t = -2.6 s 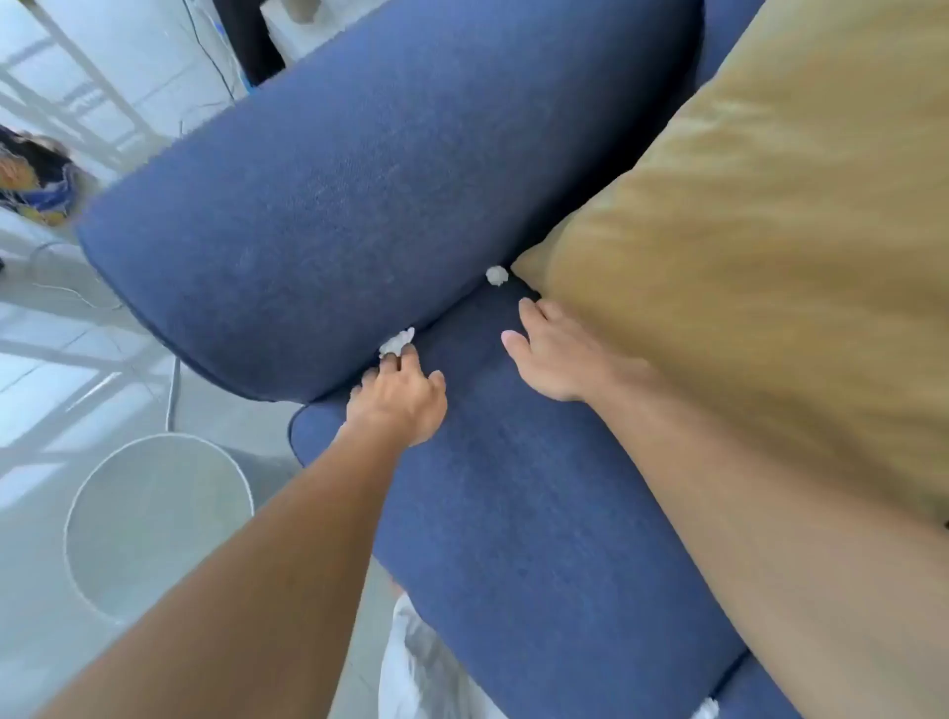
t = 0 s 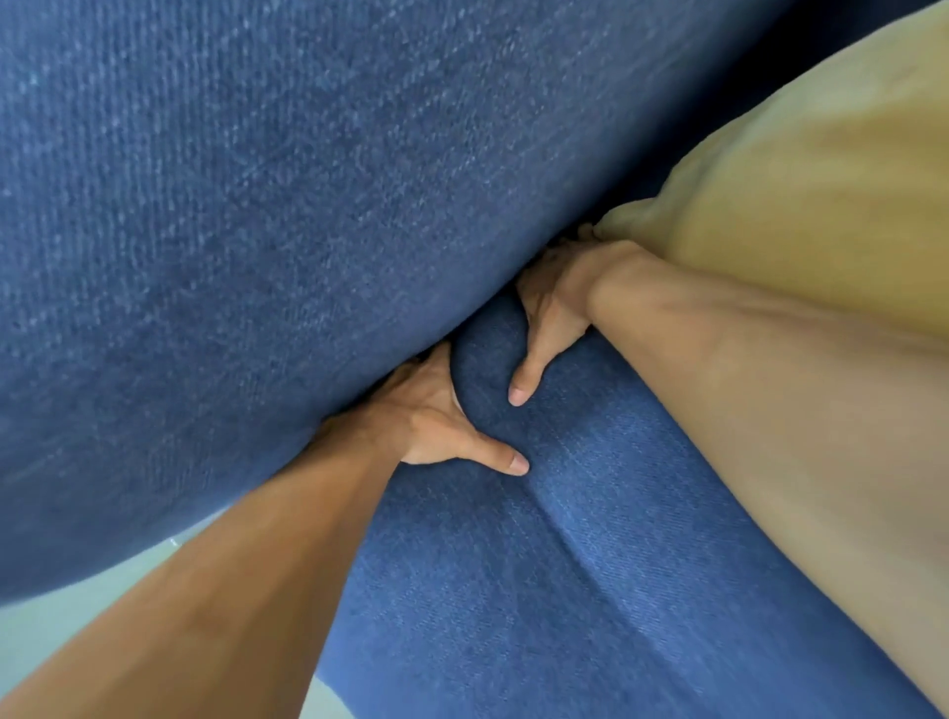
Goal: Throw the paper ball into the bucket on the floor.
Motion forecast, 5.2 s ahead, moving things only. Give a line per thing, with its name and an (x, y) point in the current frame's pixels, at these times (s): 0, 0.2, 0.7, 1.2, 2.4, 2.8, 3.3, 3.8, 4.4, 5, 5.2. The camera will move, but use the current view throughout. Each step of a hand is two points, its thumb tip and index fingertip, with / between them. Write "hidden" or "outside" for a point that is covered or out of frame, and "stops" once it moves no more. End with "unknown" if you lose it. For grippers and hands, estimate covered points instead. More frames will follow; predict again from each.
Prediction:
left hand: (541, 482)/(476, 331) (539, 486)/(457, 357) (418, 424)/(431, 417) unknown
right hand: (505, 389)/(521, 274) (504, 424)/(517, 288) (617, 377)/(583, 378) unknown

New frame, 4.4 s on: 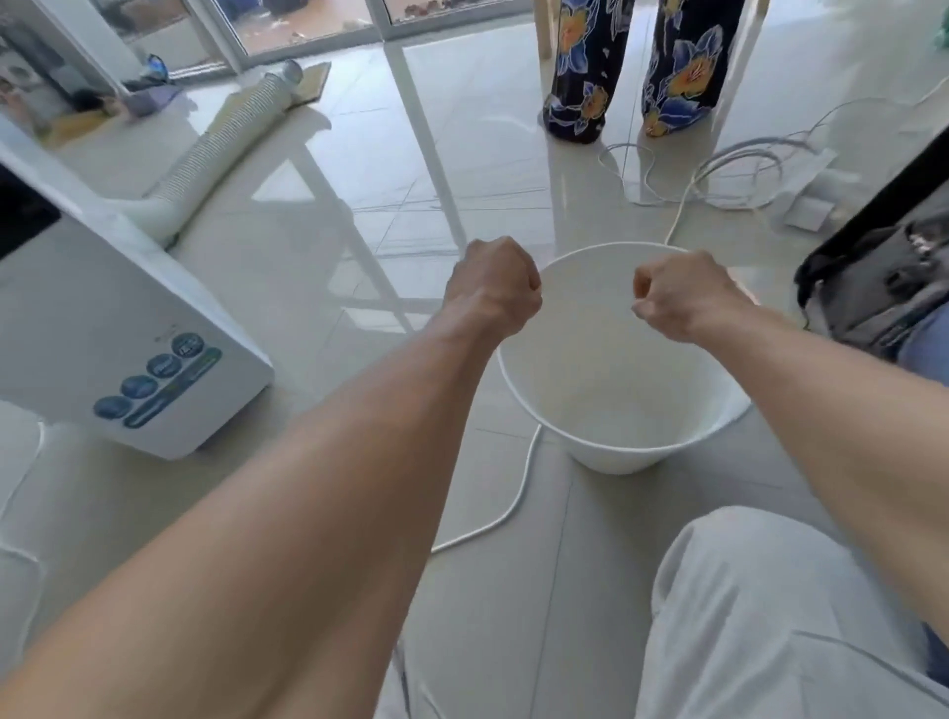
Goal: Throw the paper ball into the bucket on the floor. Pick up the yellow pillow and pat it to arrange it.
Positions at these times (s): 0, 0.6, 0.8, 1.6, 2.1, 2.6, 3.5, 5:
left hand: (522, 291)/(542, 287) (510, 319)/(526, 314) (544, 310)/(560, 306) (628, 397)/(619, 379) (602, 309)/(591, 291) outside unknown
right hand: (636, 301)/(636, 297) (613, 323)/(621, 303) (656, 313)/(672, 274) (698, 336)/(713, 279) (709, 297)/(728, 231) outside unknown

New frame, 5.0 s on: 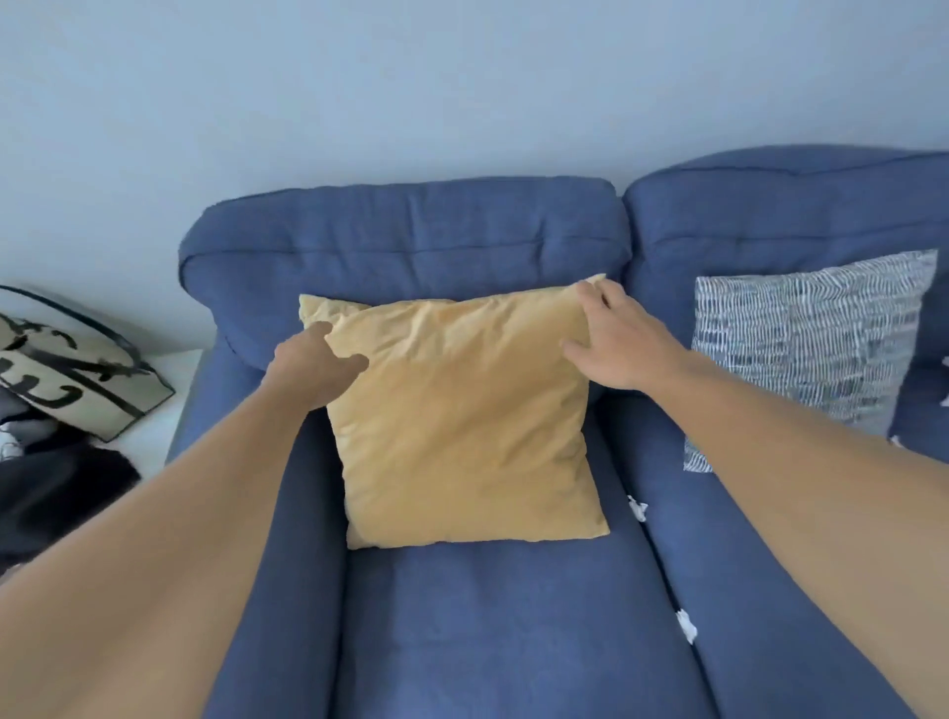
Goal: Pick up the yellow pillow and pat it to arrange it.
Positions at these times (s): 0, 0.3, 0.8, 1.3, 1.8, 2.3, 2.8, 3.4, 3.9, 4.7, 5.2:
yellow pillow: (463, 415) (463, 415) (473, 409) (492, 455) (510, 614) (515, 642) (504, 582) stops
left hand: (362, 356)/(325, 324) (390, 420)/(347, 408) (408, 432)/(371, 423) (403, 447)/(370, 452) (419, 569)/(385, 588) (418, 551)/(347, 540) (462, 443)/(434, 410) (477, 443)/(459, 423) (485, 465)/(463, 422) (479, 474)/(468, 429) (480, 473)/(471, 433)
right hand: (563, 339)/(580, 282) (533, 418)/(600, 360) (515, 433)/(561, 405) (544, 439)/(561, 426) (563, 556)/(580, 552) (563, 543)/(592, 518) (510, 440)/(530, 402) (493, 451)/(503, 417) (496, 468)/(499, 421) (494, 473)/(488, 428) (491, 473)/(484, 433)

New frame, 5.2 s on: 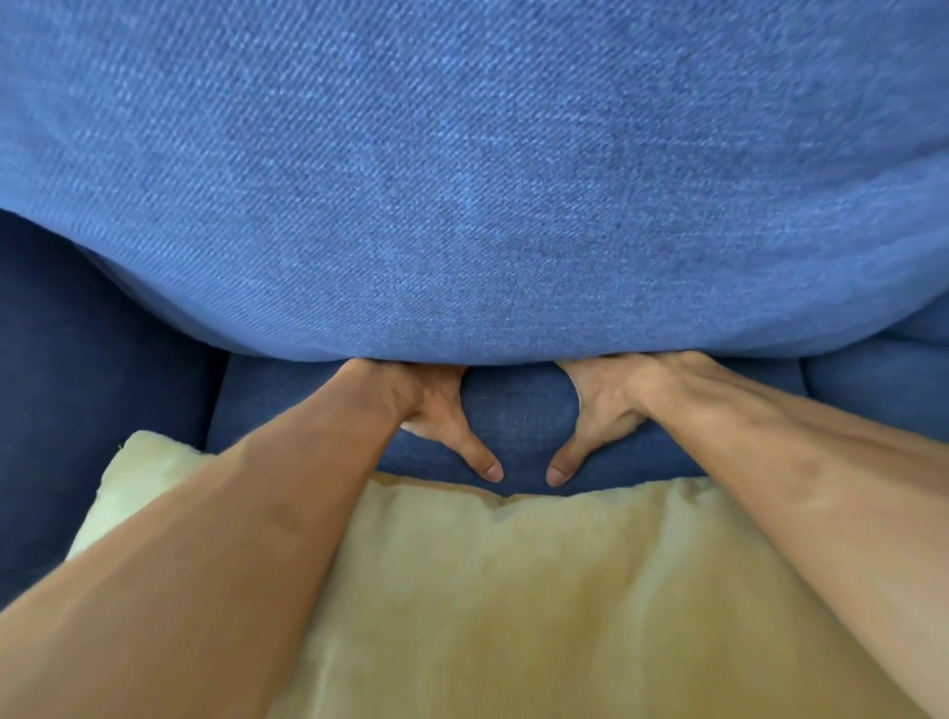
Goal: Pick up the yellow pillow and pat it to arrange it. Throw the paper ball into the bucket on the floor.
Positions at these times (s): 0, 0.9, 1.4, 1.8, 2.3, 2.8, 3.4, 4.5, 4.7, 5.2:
white paper ball: hidden (650, 397) hidden hidden hidden hidden hidden hidden hidden outside
left hand: (511, 486)/(499, 358) (389, 403)/(428, 402) unknown
right hand: (541, 491)/(528, 362) (707, 427)/(656, 427) unknown

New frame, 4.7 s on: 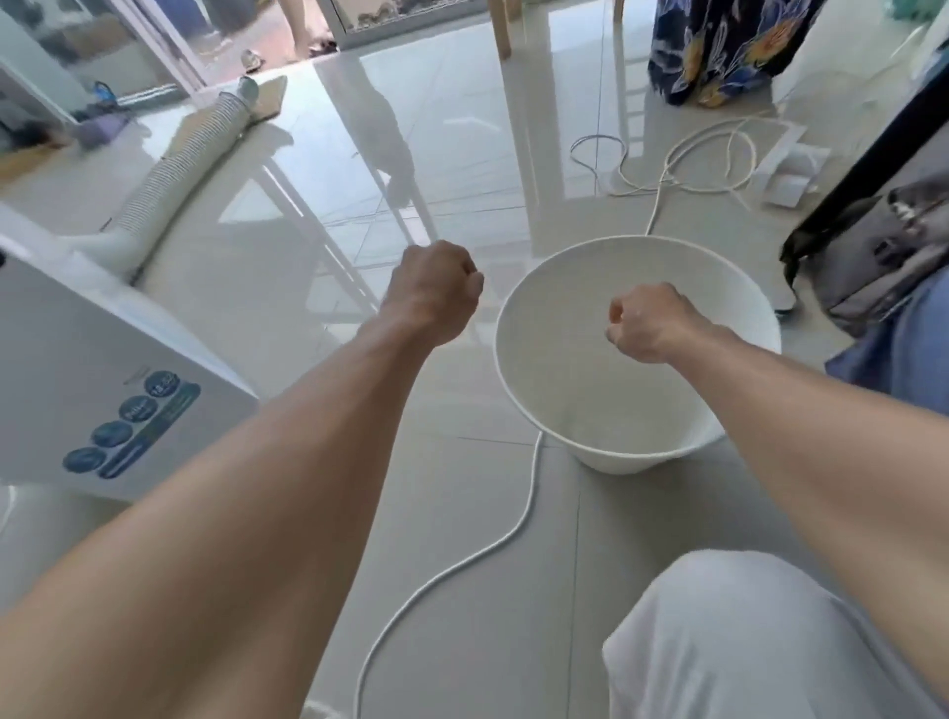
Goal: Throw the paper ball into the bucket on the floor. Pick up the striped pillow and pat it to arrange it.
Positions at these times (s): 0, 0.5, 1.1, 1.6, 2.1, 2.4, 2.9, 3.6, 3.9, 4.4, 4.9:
left hand: (465, 269)/(473, 283) (477, 294)/(485, 306) (581, 323)/(593, 338) (632, 349)/(625, 337) (651, 375)/(623, 352) (623, 293)/(605, 283) outside unknown
right hand: (609, 327)/(615, 320) (608, 320)/(620, 295) (683, 344)/(725, 286) (688, 344)/(728, 284) (688, 353)/(724, 296) (689, 285)/(719, 254) outside unknown

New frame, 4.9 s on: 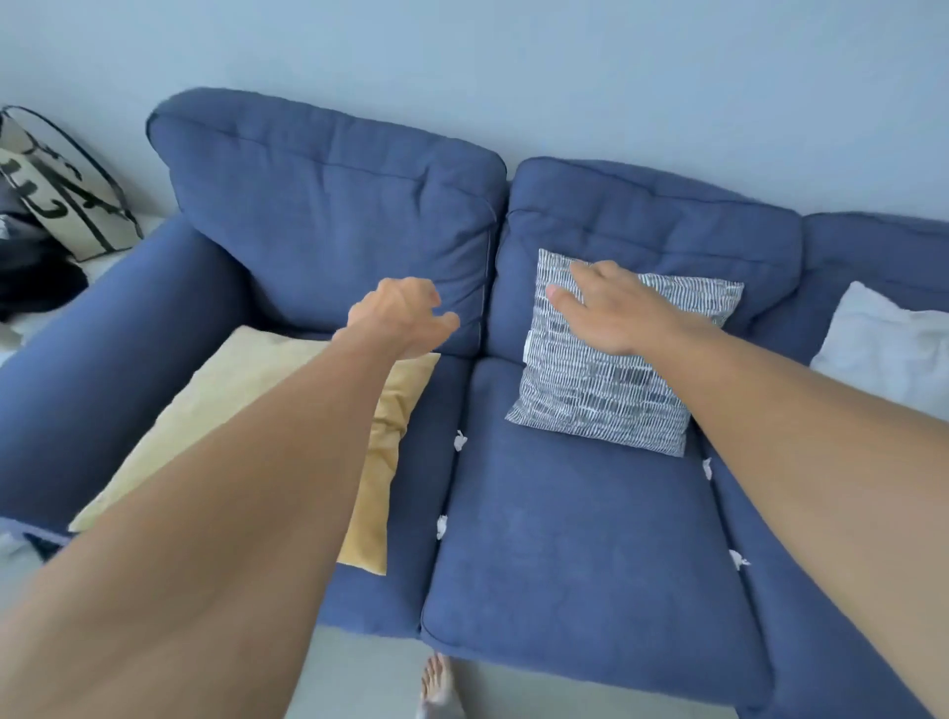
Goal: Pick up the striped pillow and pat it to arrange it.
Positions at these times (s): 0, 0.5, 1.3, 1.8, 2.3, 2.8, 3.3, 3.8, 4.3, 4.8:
white paper ball: (460, 440) (460, 440) (460, 440) (460, 440) (460, 440) (460, 440) (455, 461) hidden hidden hidden
white paper ball: (442, 526) (442, 526) (442, 526) (442, 526) hidden hidden hidden hidden (450, 520) (441, 487)
left hand: (451, 313)/(435, 296) (441, 393)/(432, 400) (479, 502)/(441, 520) (482, 500)/(450, 522) (489, 490)/(455, 521) (497, 493)/(456, 523) (498, 498)/(451, 515) (493, 496)/(453, 505) (476, 518)/(460, 526) (430, 505)/(442, 494)
right hand: (551, 285)/(574, 262) (489, 346)/(500, 339) (458, 448)/(449, 428) (469, 465)/(453, 441) (468, 472)/(457, 456) (480, 485)/(464, 463) (479, 487)/(460, 473) (476, 487)/(463, 472) (465, 470)/(459, 466) (486, 398)/(486, 410)

